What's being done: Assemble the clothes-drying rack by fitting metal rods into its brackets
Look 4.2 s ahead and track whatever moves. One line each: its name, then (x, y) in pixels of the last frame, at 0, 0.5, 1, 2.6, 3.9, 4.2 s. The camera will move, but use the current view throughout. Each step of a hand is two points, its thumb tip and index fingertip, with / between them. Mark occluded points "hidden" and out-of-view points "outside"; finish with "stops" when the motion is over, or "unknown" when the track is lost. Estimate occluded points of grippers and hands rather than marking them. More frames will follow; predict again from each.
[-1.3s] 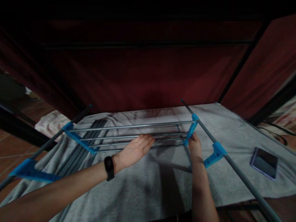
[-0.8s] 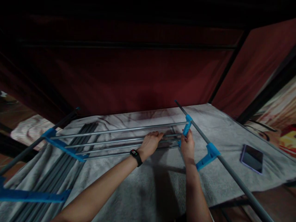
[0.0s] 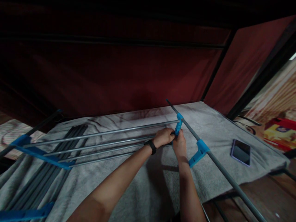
metal drying rack with blue brackets: (118, 141) (118, 141) (117, 140) (121, 140) (126, 141) (125, 141)
left hand: (175, 136)/(175, 135) (176, 133)/(173, 135) (174, 133)/(174, 135) (147, 148)/(149, 143) (58, 167)/(43, 173) (62, 164)/(55, 162)
right hand: (175, 138)/(174, 131) (174, 137)/(174, 132) (175, 137)/(173, 131) (173, 141)/(171, 137) unknown

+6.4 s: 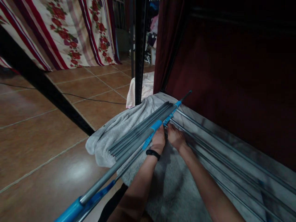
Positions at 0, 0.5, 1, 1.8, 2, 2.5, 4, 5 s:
metal drying rack with blue brackets: (208, 148) (209, 148) (212, 154) (212, 153) (215, 155) (211, 152) (207, 150) (209, 150)
right hand: (168, 129)/(166, 128) (168, 130)/(166, 129) (168, 130)/(166, 131) (169, 129)/(167, 126) (170, 131)/(169, 124) outside outside outside

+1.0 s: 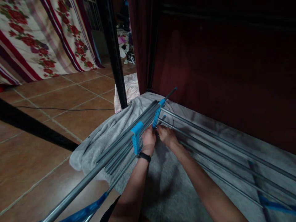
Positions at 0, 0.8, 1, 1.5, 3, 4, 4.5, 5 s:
left hand: (153, 131)/(154, 128) (155, 130)/(155, 128) (155, 129)/(155, 128) (155, 127)/(153, 129) (183, 152)/(185, 150) stops
right hand: (158, 129)/(156, 130) (158, 128)/(157, 125) (159, 130)/(158, 123) (275, 215)/(289, 214) (260, 203)/(263, 196) (262, 197)/(264, 198) unknown

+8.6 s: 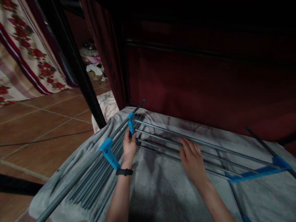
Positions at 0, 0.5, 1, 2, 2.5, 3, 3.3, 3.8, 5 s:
left hand: (135, 134)/(132, 127) (135, 134)/(134, 127) (134, 134)/(134, 128) (135, 134)/(136, 129) (136, 133)/(137, 128) (137, 134)/(139, 129) (138, 134)/(139, 129) (140, 133)/(139, 130) (140, 133)/(137, 127)
right hand: (182, 151)/(178, 141) (163, 142)/(159, 140) (163, 143)/(159, 140) (164, 143)/(160, 141) (166, 145)/(159, 138) (165, 143)/(159, 138) (165, 143)/(158, 138) (165, 142)/(158, 139) (156, 132)/(152, 129)

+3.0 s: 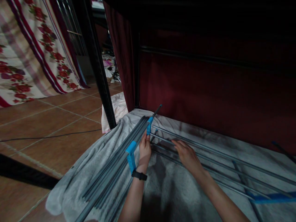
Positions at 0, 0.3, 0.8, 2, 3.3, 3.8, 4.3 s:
metal drying rack with blue brackets: (198, 155) (198, 155) (199, 156) (201, 155) (204, 157) (202, 155) (201, 154)
right hand: (177, 147)/(170, 142) (177, 148)/(169, 142) (176, 147)/(169, 142) (169, 135)/(164, 132) (170, 135)/(165, 133) (258, 120)/(249, 119) outside/(289, 169)

